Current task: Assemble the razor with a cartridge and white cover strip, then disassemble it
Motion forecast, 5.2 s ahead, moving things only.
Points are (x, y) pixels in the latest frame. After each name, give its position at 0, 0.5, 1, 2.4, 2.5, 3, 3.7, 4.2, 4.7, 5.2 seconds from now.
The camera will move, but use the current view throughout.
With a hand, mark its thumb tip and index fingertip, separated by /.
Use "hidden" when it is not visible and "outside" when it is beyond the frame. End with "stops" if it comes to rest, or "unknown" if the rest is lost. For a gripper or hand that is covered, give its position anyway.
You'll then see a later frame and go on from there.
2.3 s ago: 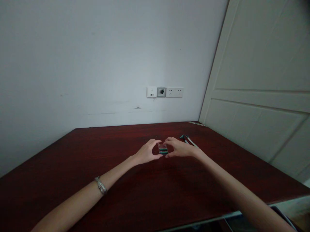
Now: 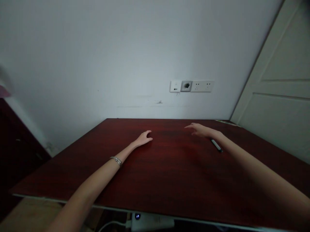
silver and black razor handle: (216, 145) (216, 145) (216, 145) (215, 142) (214, 142) (213, 140) (185, 124) (176, 127) (156, 136) (156, 139)
green and black razor cartridge: (208, 135) (208, 135) (208, 135) (207, 134) (207, 135) (206, 133) (178, 116) (171, 117) (155, 127) (156, 131)
left hand: (152, 139)/(151, 131) (153, 140)/(152, 135) (153, 141)/(153, 136) (172, 139)/(174, 140) (175, 141)/(176, 142) (175, 141)/(176, 143) (189, 127)/(189, 129) (178, 127)/(177, 130) (157, 134)/(154, 139) (158, 138)/(155, 141)
right hand: (193, 134)/(184, 129) (175, 143)/(173, 137) (177, 141)/(174, 139) (217, 145)/(218, 145) (217, 145)/(217, 145) (216, 144)/(216, 144) (189, 130)/(188, 129) (183, 134)/(181, 131) (223, 140)/(226, 144) (224, 145)/(229, 147)

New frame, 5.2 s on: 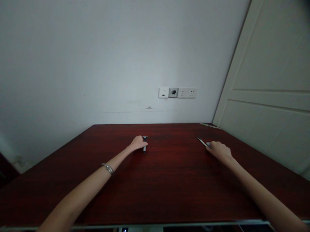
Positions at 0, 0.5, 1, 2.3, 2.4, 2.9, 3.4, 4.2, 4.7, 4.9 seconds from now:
long white brush with dark tip: (207, 146) (207, 146) (189, 144) (155, 148) stops
clear plastic cartridge case: (209, 144) (209, 144) (209, 144) (209, 144) (209, 144) (209, 144) (215, 145) (188, 137) (162, 143) (161, 143)
left hand: (146, 144)/(143, 147) (146, 145)/(144, 147) (144, 140)/(142, 145) (144, 140)/(143, 145) (144, 140)/(142, 145) (140, 138)/(139, 142) (139, 138)/(139, 142) (138, 138)/(138, 142) (135, 138)/(135, 141) (135, 138)/(135, 141)
right hand: (207, 147)/(210, 149) (208, 148)/(210, 149) (189, 145)/(191, 148) (153, 149)/(156, 150) (155, 147)/(158, 147) (205, 143)/(205, 136) (212, 147)/(211, 139) (186, 142)/(186, 130) (160, 148)/(160, 136) (158, 148)/(159, 137)

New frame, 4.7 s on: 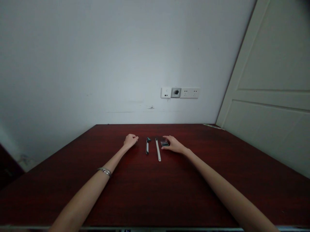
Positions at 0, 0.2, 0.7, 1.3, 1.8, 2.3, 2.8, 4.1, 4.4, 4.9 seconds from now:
silver and black razor handle: (147, 146) (147, 146) (147, 146) (147, 146) (147, 146) (147, 146) (147, 146) (147, 142) (154, 139) (158, 140)
green and black razor cartridge: (149, 139) (149, 139) (149, 139) (149, 139) (149, 139) (149, 139) (149, 139) (149, 134) (156, 130) (161, 130)
left hand: (137, 138)/(137, 141) (137, 138)/(137, 142) (137, 138)/(137, 142) (136, 140)/(137, 143) (137, 140)/(137, 143) (137, 141)/(138, 143) (143, 140)/(141, 144) (149, 144)/(146, 146) (155, 142)/(152, 145) (158, 144)/(156, 147)
right hand: (162, 149)/(163, 137) (161, 149)/(162, 137) (161, 149)/(162, 139) (171, 140)/(171, 135) (173, 141)/(173, 139) (173, 140)/(173, 138) (173, 140)/(172, 139) (175, 138)/(173, 133) (164, 137)/(162, 136) (159, 140)/(156, 138)

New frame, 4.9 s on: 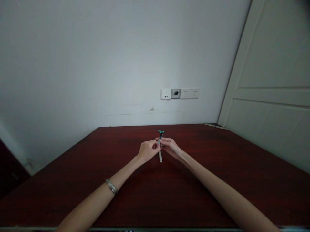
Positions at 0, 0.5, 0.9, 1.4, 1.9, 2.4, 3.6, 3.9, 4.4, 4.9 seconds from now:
silver and black razor handle: (159, 141) (162, 141) (162, 144) (161, 148) (162, 149) (162, 150) (167, 144) (167, 145) (165, 135) (158, 134)
green and black razor cartridge: (161, 131) (162, 128) (160, 131) (159, 135) (158, 137) (157, 138) (146, 144) (149, 147) stops
left hand: (159, 145)/(157, 148) (148, 132)/(150, 138) (150, 125)/(157, 128) (152, 128)/(161, 132) (154, 130)/(163, 132) (154, 131)/(163, 133) (144, 134)/(149, 138) (142, 134)/(147, 137) (152, 134)/(154, 135) (163, 138)/(162, 133)
right hand: (160, 141)/(157, 140) (162, 137)/(162, 138) (159, 138)/(160, 141) (160, 136)/(157, 144) (158, 138)/(160, 147) (158, 138)/(160, 147) (165, 134)/(164, 142) (164, 134)/(163, 143) (164, 129)/(161, 130) (158, 132)/(158, 130)

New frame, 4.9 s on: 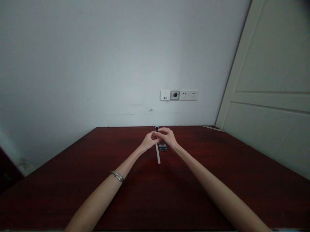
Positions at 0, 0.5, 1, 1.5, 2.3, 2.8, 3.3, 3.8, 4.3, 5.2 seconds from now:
silver and black razor handle: (157, 135) (152, 136) (152, 136) (151, 137) (149, 139) (150, 139) (149, 140) (149, 139) stops
long white brush with dark tip: (157, 152) (157, 152) (157, 152) (157, 152) (162, 138) (163, 131) (164, 134) (161, 134) (162, 136) (167, 134)
left hand: (161, 140)/(161, 134) (157, 137)/(156, 136) (156, 138)/(155, 138) (155, 137)/(155, 138) (154, 139)/(153, 138) (152, 142)/(153, 140) (152, 142)/(153, 140) (152, 140)/(153, 138) stops
right hand: (156, 133)/(157, 132) (160, 135)/(160, 132) (156, 150)/(157, 146) (157, 150)/(156, 146) (164, 140)/(163, 136) (171, 136)/(163, 130) (173, 136)/(163, 131) (171, 137)/(162, 132) (171, 139)/(162, 134) (174, 137)/(164, 133)

